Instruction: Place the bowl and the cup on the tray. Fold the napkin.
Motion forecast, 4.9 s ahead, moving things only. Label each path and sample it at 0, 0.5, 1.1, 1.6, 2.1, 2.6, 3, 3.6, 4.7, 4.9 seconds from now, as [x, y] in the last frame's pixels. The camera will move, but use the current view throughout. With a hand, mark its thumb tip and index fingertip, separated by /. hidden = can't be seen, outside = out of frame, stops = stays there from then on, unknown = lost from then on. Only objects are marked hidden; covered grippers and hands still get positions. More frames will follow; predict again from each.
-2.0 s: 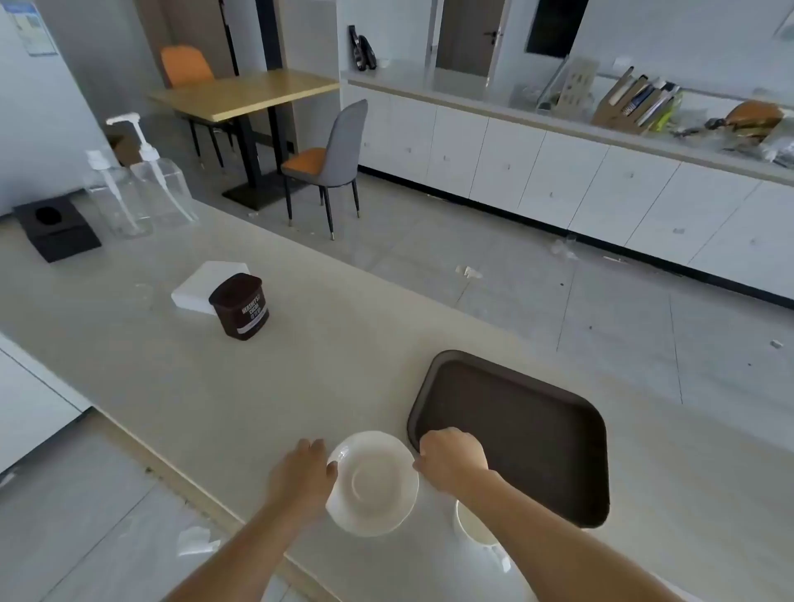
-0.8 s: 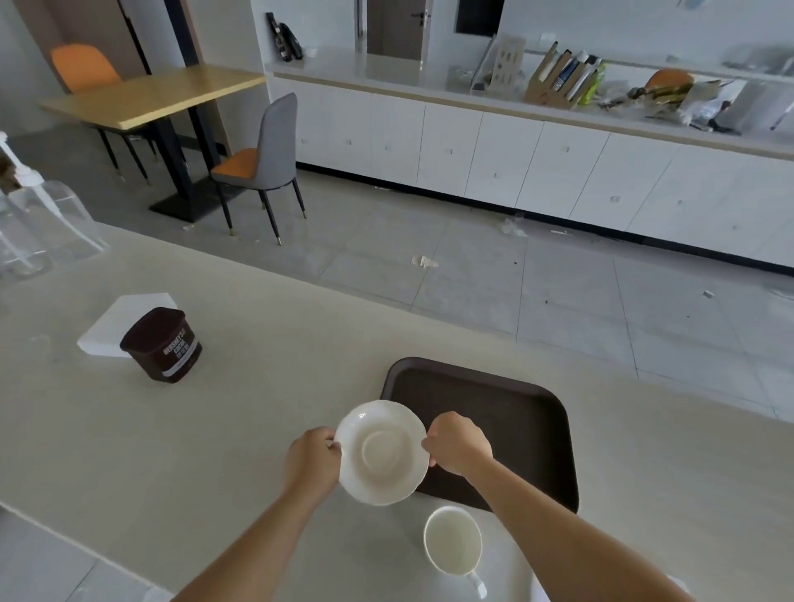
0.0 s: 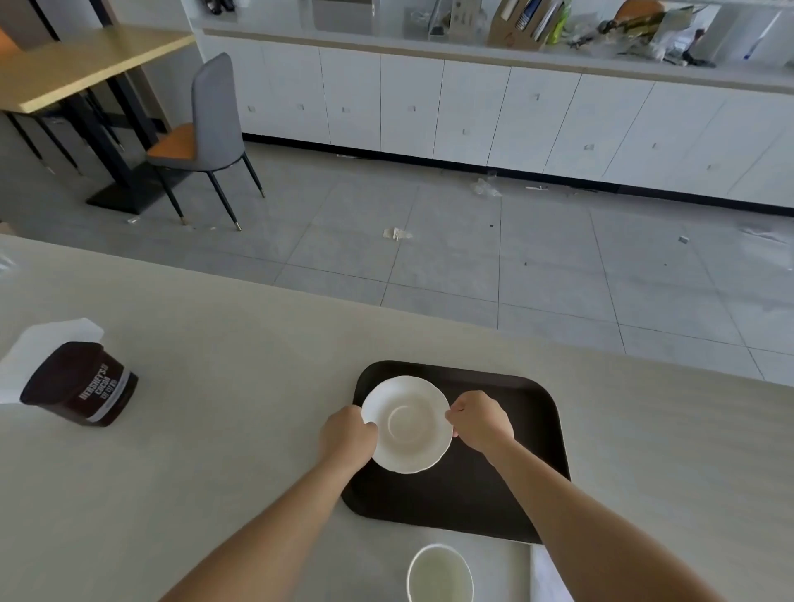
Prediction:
white cup with handle: [439, 577] [439, 577] [439, 577] [439, 577] [441, 570] [461, 555] [490, 443] stops
left hand: [361, 430]/[360, 434] [359, 434]/[363, 435] [325, 475]/[316, 443] [326, 476]/[317, 448] [324, 476]/[316, 444] [331, 468]/[317, 440] [333, 469]/[318, 442] [334, 470]/[318, 442] outside outside
right hand: [457, 417]/[451, 425] [450, 409]/[450, 410] [458, 449]/[461, 439] [503, 555]/[485, 542] outside [497, 593]/[501, 597] [513, 467]/[512, 476] [506, 457]/[505, 470] outside outside

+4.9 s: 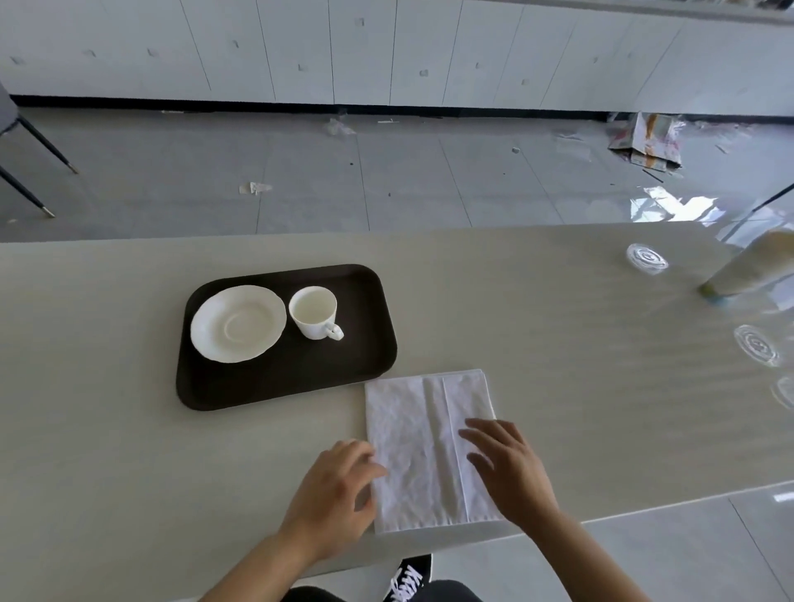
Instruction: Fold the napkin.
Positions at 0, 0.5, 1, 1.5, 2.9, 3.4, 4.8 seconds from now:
white cloth napkin: [433, 449] [436, 451] [437, 455] [427, 445] [429, 443] [447, 438] [445, 419]
left hand: [375, 500]/[383, 478] [373, 507]/[376, 511] [368, 461]/[374, 466] [358, 441]/[359, 436] [375, 466]/[378, 473] [393, 434]/[395, 426] [442, 472]/[455, 452]
right hand: [471, 462]/[463, 437] [475, 518]/[469, 464] [500, 472]/[516, 480] [472, 420]/[479, 399] [430, 447]/[425, 419] [505, 428]/[505, 417] [474, 415]/[474, 408]

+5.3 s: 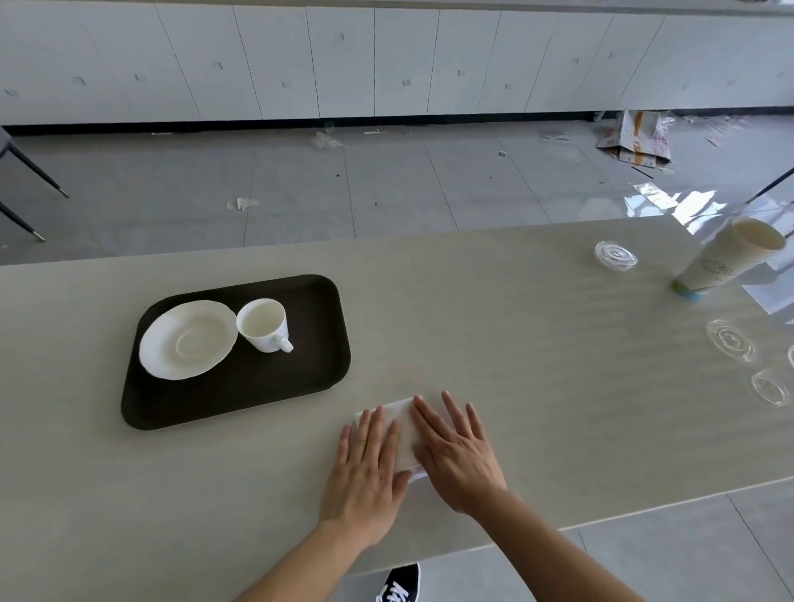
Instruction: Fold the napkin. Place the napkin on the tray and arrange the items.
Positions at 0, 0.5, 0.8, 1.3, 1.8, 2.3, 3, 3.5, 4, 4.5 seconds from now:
white cloth napkin: [402, 434] [399, 435] [398, 436] [399, 433] [395, 429] [354, 365] [324, 345] [327, 345] [319, 341] [319, 341]
left hand: [403, 468]/[387, 425] [394, 494]/[386, 452] [370, 507]/[378, 484] [361, 494]/[368, 489] [363, 465]/[370, 464] [327, 407]/[338, 396] [313, 389]/[312, 363] [291, 415]/[290, 388] [109, 434]/[100, 414] [102, 414]/[78, 392]
right hand: [421, 442]/[416, 401] [419, 445]/[429, 408] [423, 457]/[437, 454] [424, 455]/[428, 441] [419, 458]/[424, 450] [383, 387]/[384, 380] [352, 354]/[356, 352] [345, 353]/[359, 335] [226, 373]/[231, 370] [213, 354]/[217, 356]

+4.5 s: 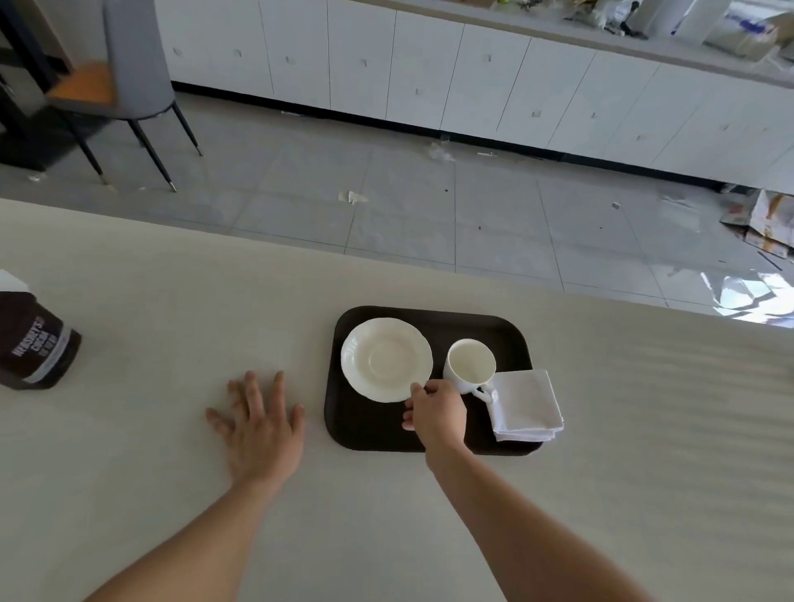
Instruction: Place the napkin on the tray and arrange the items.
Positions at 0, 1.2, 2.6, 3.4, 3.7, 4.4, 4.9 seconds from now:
shallow white bowl: [386, 360] [382, 346] stops
white cup with handle: [470, 366] [470, 366] [470, 366] [457, 339] stops
right hand: [418, 385]/[419, 387] [410, 374]/[418, 365] [499, 392]/[506, 387] [455, 364]/[456, 384] [450, 362]/[452, 382] [448, 363]/[451, 381] [458, 373]/[463, 378]

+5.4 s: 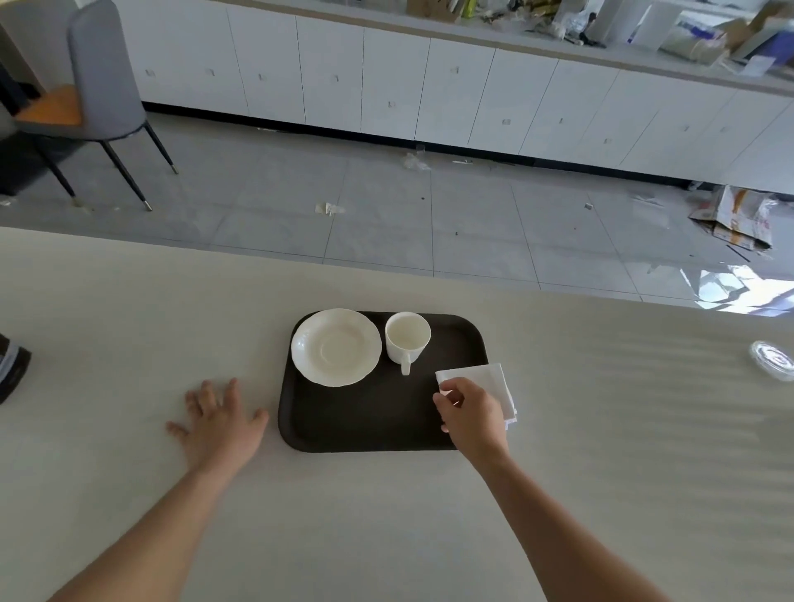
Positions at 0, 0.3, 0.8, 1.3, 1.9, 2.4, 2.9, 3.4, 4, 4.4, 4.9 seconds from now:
white cloth napkin: [481, 387] [481, 387] [481, 396] [471, 383] [457, 355] [457, 349] stops
left hand: [258, 413]/[231, 385] [363, 422]/[362, 416] [463, 428]/[447, 420] [444, 417]/[450, 410] [431, 429]/[431, 407] [426, 436]/[426, 412] stops
right hand: [440, 392]/[441, 388] [498, 395]/[496, 388] [505, 395]/[513, 399] [498, 398]/[505, 411] [486, 366]/[481, 371] [448, 392]/[447, 365] [451, 386]/[445, 375] [454, 357]/[468, 325] [443, 381]/[433, 356] [439, 388]/[427, 370] [452, 379]/[438, 364]

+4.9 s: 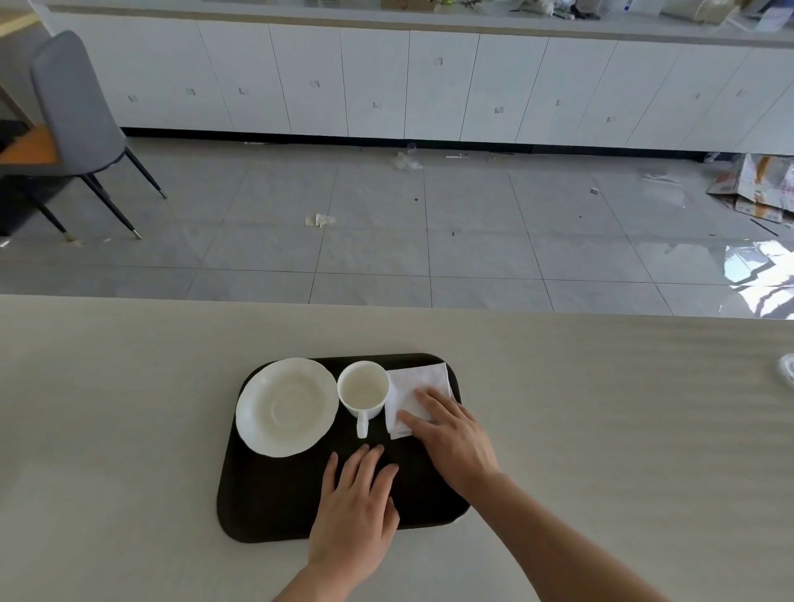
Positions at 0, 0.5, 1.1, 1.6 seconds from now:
left hand: [388, 508]/[390, 477] [387, 509]/[391, 476] [385, 505]/[390, 476] [359, 514]/[362, 491]
right hand: [420, 434]/[404, 416] [404, 446]/[417, 392] [394, 451]/[393, 408] [349, 427]/[390, 375]

